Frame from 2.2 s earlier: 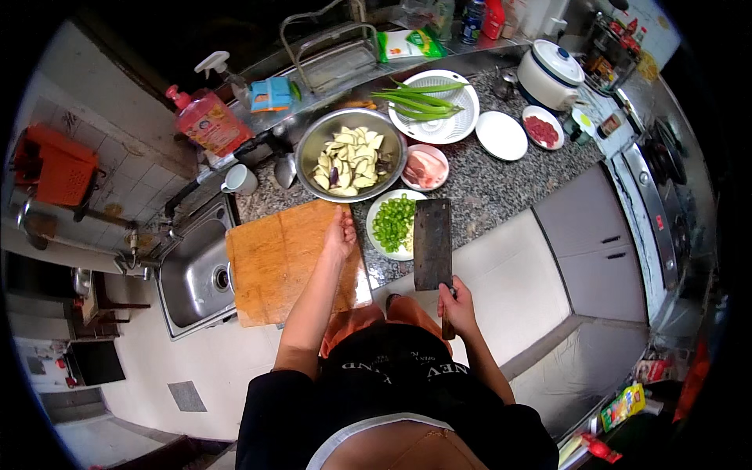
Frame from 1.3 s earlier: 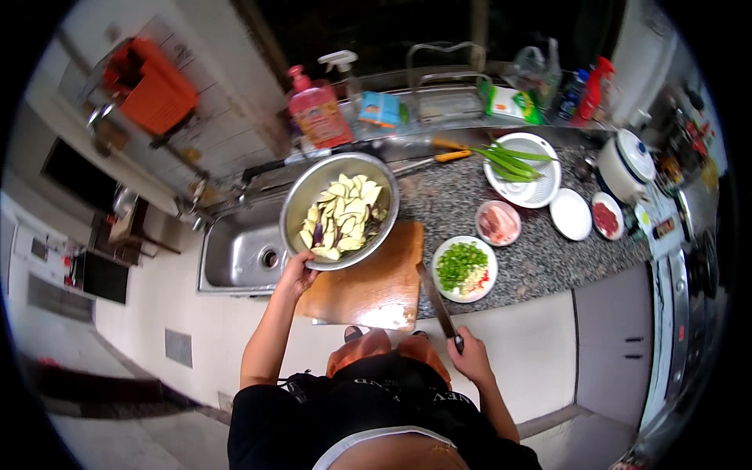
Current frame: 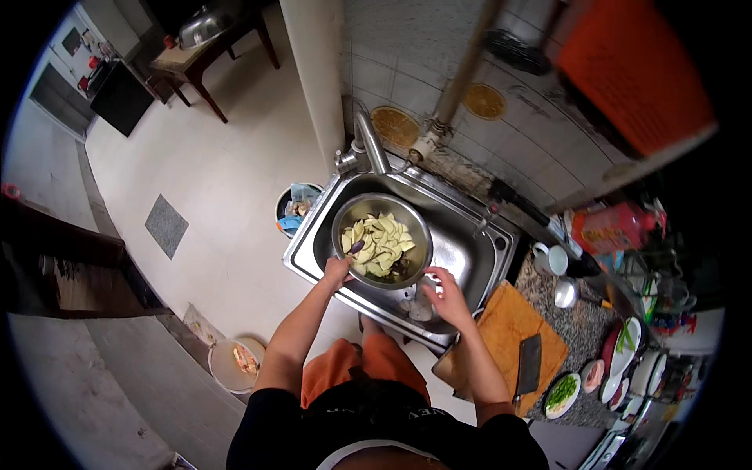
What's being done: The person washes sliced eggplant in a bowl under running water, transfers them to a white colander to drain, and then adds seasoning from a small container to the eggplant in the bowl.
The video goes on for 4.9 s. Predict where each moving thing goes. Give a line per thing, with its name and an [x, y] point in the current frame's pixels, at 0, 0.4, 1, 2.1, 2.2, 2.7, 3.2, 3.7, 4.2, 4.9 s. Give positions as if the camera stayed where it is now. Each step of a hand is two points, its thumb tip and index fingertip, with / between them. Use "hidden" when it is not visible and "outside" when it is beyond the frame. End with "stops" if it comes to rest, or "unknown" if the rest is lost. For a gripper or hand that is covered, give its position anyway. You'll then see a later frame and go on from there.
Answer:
left hand: [352, 259]/[354, 256] [344, 264]/[336, 262] [350, 238]/[355, 248] [374, 263]/[355, 249] [375, 248]/[354, 250] [371, 247]/[355, 233] [369, 248]/[365, 244] [365, 249]/[359, 258] [374, 257]/[374, 233] [373, 257]/[377, 232]
right hand: [425, 288]/[428, 272] [335, 183]/[350, 155] [372, 243]/[387, 217] [388, 276]/[384, 252] [387, 262]/[398, 236] [394, 265]/[389, 231] [388, 265]/[389, 240] [383, 276]/[373, 255] [399, 248]/[394, 234] [391, 248]/[380, 234]

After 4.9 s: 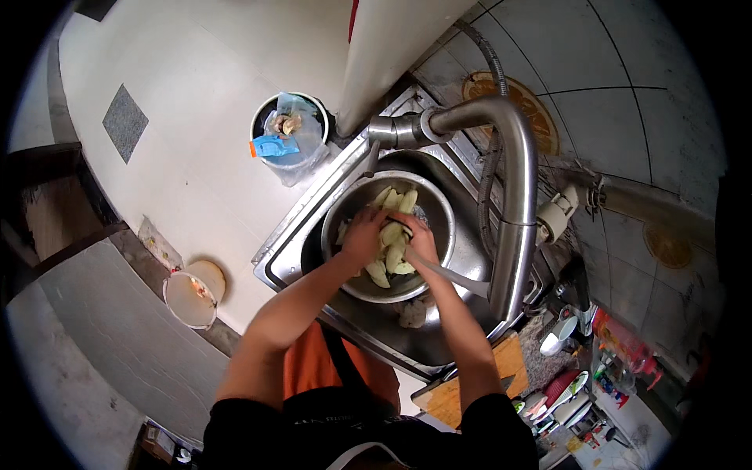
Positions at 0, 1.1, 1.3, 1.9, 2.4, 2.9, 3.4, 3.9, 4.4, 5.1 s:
left hand: [375, 241]/[389, 209] [356, 204]/[367, 208] [367, 208]/[375, 211] [377, 245]/[397, 205] [372, 260]/[396, 216] [389, 241]/[393, 194] [364, 281]/[391, 222] [387, 248]/[393, 209] [379, 243]/[395, 211] [373, 274]/[384, 215]
right hand: [403, 239]/[394, 217] [392, 219]/[400, 206] [375, 232]/[381, 226] [398, 248]/[401, 217] [399, 267]/[400, 218] [406, 243]/[420, 205] [395, 272]/[397, 224] [401, 257]/[416, 218] [415, 243]/[417, 215] [390, 261]/[397, 217]

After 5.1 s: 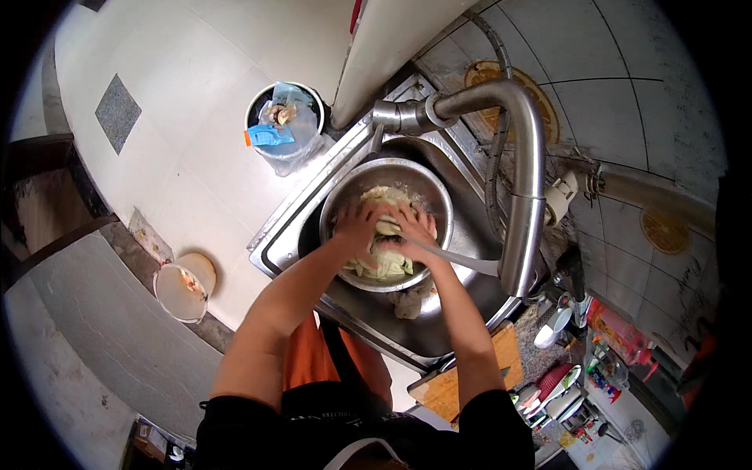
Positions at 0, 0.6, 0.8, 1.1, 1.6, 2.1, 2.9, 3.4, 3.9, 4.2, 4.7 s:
sliced eggplant: [383, 233] [391, 229] [390, 232] [394, 218] [393, 225] [387, 224] [391, 230] stops
left hand: [369, 265]/[381, 206] [377, 233]/[381, 196] [364, 267]/[380, 208] [369, 237]/[379, 208] [382, 239]/[370, 215] [364, 242]/[365, 230] [386, 233]/[395, 225] [365, 142]/[355, 141] [359, 212]/[377, 181] [375, 260]/[379, 257] [403, 328]/[405, 324]
right hand: [386, 251]/[394, 208] [409, 239]/[416, 210] [404, 267]/[408, 220] [392, 245]/[397, 211] [420, 246]/[426, 226] [409, 253]/[415, 221] [409, 246]/[411, 242] [420, 282]/[413, 283] [400, 321]/[412, 294] [384, 331]/[405, 312] [439, 400]/[455, 389]

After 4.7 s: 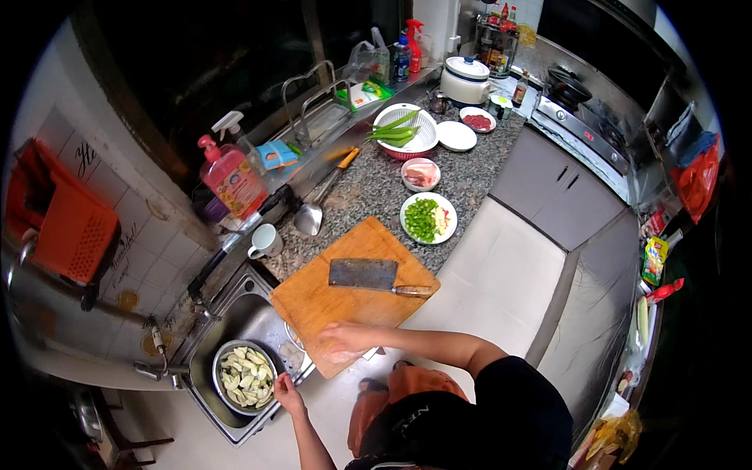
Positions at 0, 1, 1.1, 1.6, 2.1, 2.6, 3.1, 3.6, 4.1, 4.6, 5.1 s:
white plastic colander: [405, 128] [405, 128] [405, 128] [405, 128] [405, 128] [402, 131] [391, 127] [362, 169] [361, 174] [320, 282] [258, 396]
red plastic basin: [405, 153] hidden hidden hidden hidden hidden hidden hidden [392, 196] [362, 178] [362, 178]
bunch of long green peppers: [395, 129] [395, 129] [390, 132] [387, 123] [474, 148] [463, 167] [449, 161] [454, 166] stops
left hand: [286, 377]/[286, 375] [342, 337]/[343, 335] [349, 332]/[348, 330] [369, 298]/[370, 296] [392, 175]/[385, 179] [385, 153]/[368, 158] [373, 155]/[366, 153] [353, 198]/[343, 194] [353, 212]/[332, 225] [332, 338]/[335, 321] [292, 419]/[288, 410]
right hand: [333, 352]/[320, 338] [409, 152]/[388, 123] [405, 152]/[384, 124] [394, 134]/[387, 125] [484, 164]/[472, 151] [466, 185]/[457, 166] [441, 176]/[440, 151] [397, 157]/[393, 152] [387, 150]/[386, 149] [351, 233]/[344, 233] [279, 346]/[272, 332]

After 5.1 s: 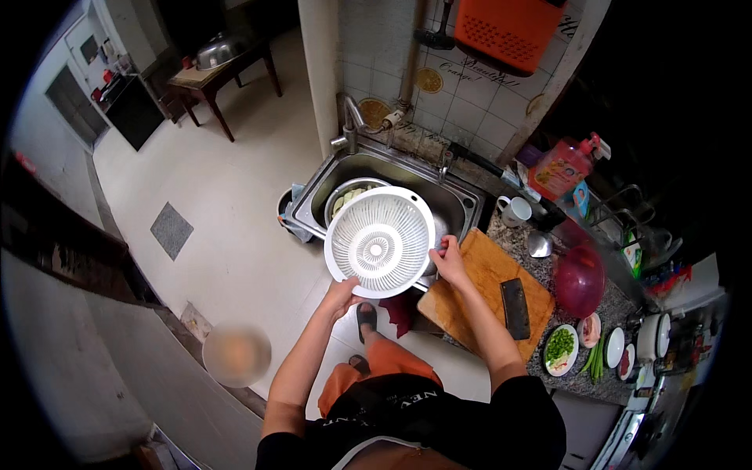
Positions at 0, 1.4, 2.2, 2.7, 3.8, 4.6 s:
white plastic colander: [380, 242] [365, 183] [389, 197] [383, 204] [394, 209] [388, 202]
left hand: [359, 281]/[363, 273] [328, 211]/[330, 210] [359, 218]/[364, 220] [355, 215]/[354, 206] [362, 225]/[367, 224] [356, 219]/[360, 220]
right hand: [429, 251]/[440, 241] [375, 213]/[375, 209] [368, 218]/[375, 203] [375, 229]/[380, 220] [393, 199]/[403, 193] [376, 206]/[375, 195]

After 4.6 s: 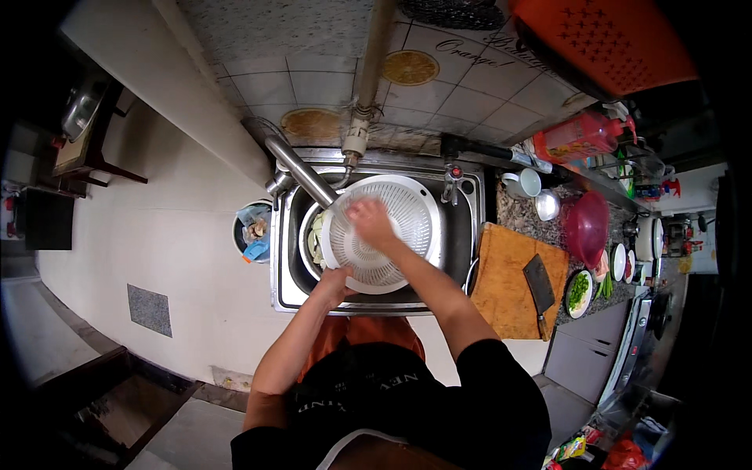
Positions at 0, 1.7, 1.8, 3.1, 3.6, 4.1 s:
steel bowl: [320, 240] [320, 240] [320, 240] [320, 240] [320, 240] [341, 240]
sliced eggplant: [316, 240] [316, 240] [316, 240] [316, 240] [316, 240] [340, 240]
white plastic colander: [382, 234] [409, 225] [410, 225] [444, 240] [430, 237] [432, 236]
grayish dishcloth: hidden [431, 270] [431, 270] [510, 279] stops
left hand: [352, 268]/[355, 263] [375, 268]/[396, 269] [374, 270]/[394, 271] [365, 273]/[350, 257] [343, 270]/[312, 239] [308, 231]/[304, 225]
right hand: [360, 226]/[353, 214] [429, 246]/[425, 248] [430, 245]/[426, 246] [476, 231]/[478, 210] [442, 215]/[444, 189] [387, 235]/[390, 220]

